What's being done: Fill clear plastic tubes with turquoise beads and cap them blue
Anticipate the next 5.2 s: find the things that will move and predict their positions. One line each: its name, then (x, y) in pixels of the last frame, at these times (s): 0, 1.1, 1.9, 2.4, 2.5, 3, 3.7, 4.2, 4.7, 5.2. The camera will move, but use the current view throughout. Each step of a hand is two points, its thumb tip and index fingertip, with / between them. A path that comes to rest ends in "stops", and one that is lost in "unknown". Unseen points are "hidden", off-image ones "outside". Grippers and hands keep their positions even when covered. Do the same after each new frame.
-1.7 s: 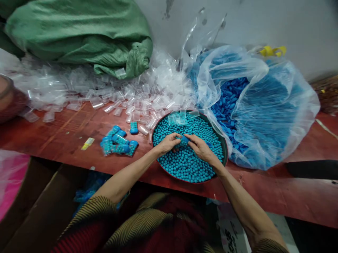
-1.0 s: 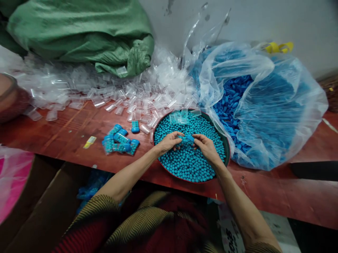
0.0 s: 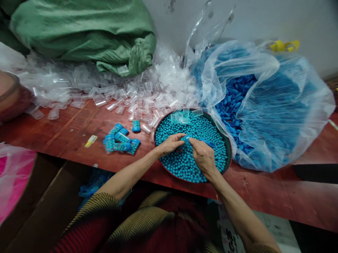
right hand: (193, 144)/(186, 139) (195, 136)/(196, 133) (193, 143)/(191, 141) (190, 141)/(188, 140) (190, 142)/(188, 140) (188, 144)/(187, 143) (189, 142)/(191, 136) (178, 151)/(186, 133) (176, 147)/(185, 132) (180, 155)/(182, 138)

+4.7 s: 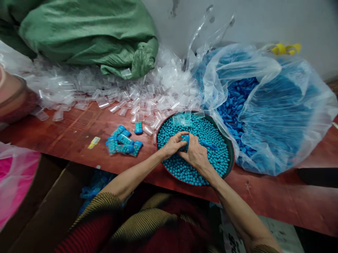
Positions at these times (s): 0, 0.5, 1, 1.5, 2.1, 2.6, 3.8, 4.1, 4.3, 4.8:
bunch of bead-filled tubes with blue caps: (185, 142) (187, 148) (189, 149) (188, 152) (161, 144) (137, 133) hidden hidden hidden hidden
blue-capped bead tube: (138, 128) (138, 128) (138, 128) (138, 128) (138, 128) (137, 127) (107, 131) stops
blue-capped bead tube: (137, 148) (137, 148) (137, 148) (137, 148) (137, 148) hidden (100, 153) stops
cluster of capped bead tubes: (119, 141) (119, 141) (119, 141) (119, 141) (119, 141) (117, 142) (80, 152) stops
few blue caps: (210, 145) (210, 145) (210, 145) (210, 145) (210, 145) (210, 145) (213, 135) hidden hidden hidden
left hand: (190, 143)/(189, 135) (193, 145)/(190, 142) (195, 147)/(192, 138) (194, 148)/(192, 145) (166, 142)/(165, 136) (148, 138)/(145, 127) (124, 149)/(122, 148) (147, 135)/(147, 130) (153, 127)/(151, 122) (157, 122)/(157, 118)
right hand: (178, 149)/(188, 134) (182, 156)/(184, 140) (184, 159)/(188, 138) (182, 161)/(189, 141) (187, 155)/(194, 135) (188, 155)/(186, 143) (215, 138)/(212, 132) (236, 120)/(240, 114) (192, 144)/(187, 138) (181, 150)/(178, 147)

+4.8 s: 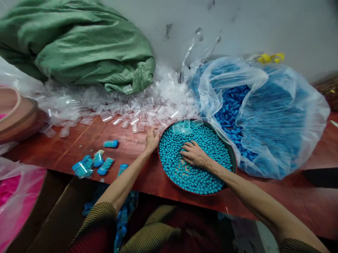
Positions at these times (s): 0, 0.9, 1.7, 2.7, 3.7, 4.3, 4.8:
bunch of clear plastic tubes: hidden (180, 141) (184, 139) (187, 155) (181, 158) (178, 159) (181, 154)
left hand: (158, 132)/(158, 128) (174, 141)/(178, 134) (184, 143)/(183, 136) (190, 162)/(187, 149) (186, 163)/(186, 154) (177, 164)/(180, 158) (180, 162)/(182, 155)
right hand: (183, 159)/(180, 155) (198, 148)/(195, 140) (186, 138)/(185, 134) (191, 158)/(188, 151) (188, 163)/(181, 158) (183, 147)/(182, 139) (188, 145)/(183, 143)

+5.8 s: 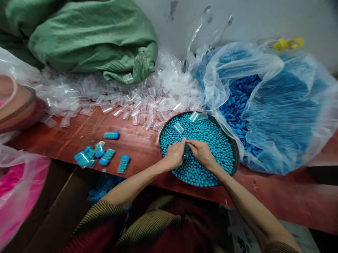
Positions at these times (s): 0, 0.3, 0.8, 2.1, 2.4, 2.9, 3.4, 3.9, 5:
bunch of clear plastic tubes: (186, 152) (186, 153) (182, 151) (185, 149) (185, 148) (187, 147) (191, 144) (189, 146) (187, 150)
left hand: (181, 157)/(185, 139) (181, 157)/(185, 149) (179, 157)/(183, 146) (184, 152)/(185, 141) (183, 152)/(185, 141) (185, 154)/(188, 134) (189, 153)/(188, 135) (193, 158)/(189, 135) (185, 158)/(188, 148)
right hand: (187, 145)/(183, 145) (185, 144)/(184, 148) (183, 133)/(179, 125) (193, 120)/(188, 116) (189, 126)/(187, 121) (192, 142)/(185, 136) (200, 138)/(193, 133) (195, 142)/(192, 137) (203, 132)/(201, 131)

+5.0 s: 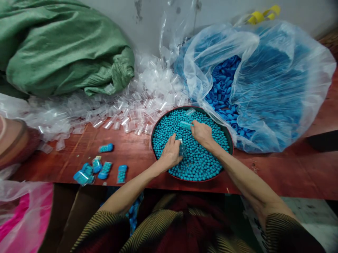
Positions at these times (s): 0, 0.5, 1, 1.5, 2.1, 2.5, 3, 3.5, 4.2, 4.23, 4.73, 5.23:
bunch of clear plastic tubes: (181, 148) (178, 153) (183, 152) (185, 147) (184, 148) (184, 151) (181, 148) (183, 145) (168, 139) (168, 139) (167, 133) (172, 136)
left hand: (180, 156)/(181, 145) (175, 157)/(180, 146) (181, 158)/(185, 146) (183, 157)/(184, 145) (182, 156)/(183, 139) (182, 155)/(184, 143) (179, 155)/(180, 143) (182, 154)/(182, 135) (170, 144)/(167, 126) (169, 144)/(166, 125) (168, 139)/(165, 122) (169, 141)/(171, 124)
right hand: (193, 127)/(192, 126) (178, 142)/(177, 141) (191, 141)/(185, 133) (189, 141)/(189, 139) (190, 129)/(190, 126) (192, 126)/(189, 121) (184, 130)/(184, 125) (187, 141)/(185, 140) (168, 165)/(164, 163) (165, 165)/(160, 163) (175, 141)/(175, 141) (204, 119)/(202, 118)

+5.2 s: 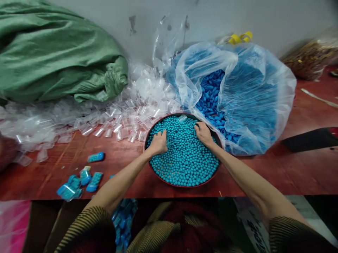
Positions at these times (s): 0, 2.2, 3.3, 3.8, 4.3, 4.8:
bunch of clear plastic tubes: (166, 143) (170, 143) (171, 145) (170, 148) (171, 151) (171, 151)
handful of blue caps: hidden hidden (206, 117) (198, 131) stops
left hand: (163, 148)/(165, 131) (174, 149)/(170, 135) (172, 149)/(172, 144) (174, 149)/(173, 144) (174, 151)/(173, 149) (174, 153)/(174, 152)
right hand: (196, 126)/(194, 124) (170, 142)/(166, 135) (205, 108)/(204, 112) (208, 125)/(204, 124) (196, 146)/(196, 142) (196, 153)/(188, 145)

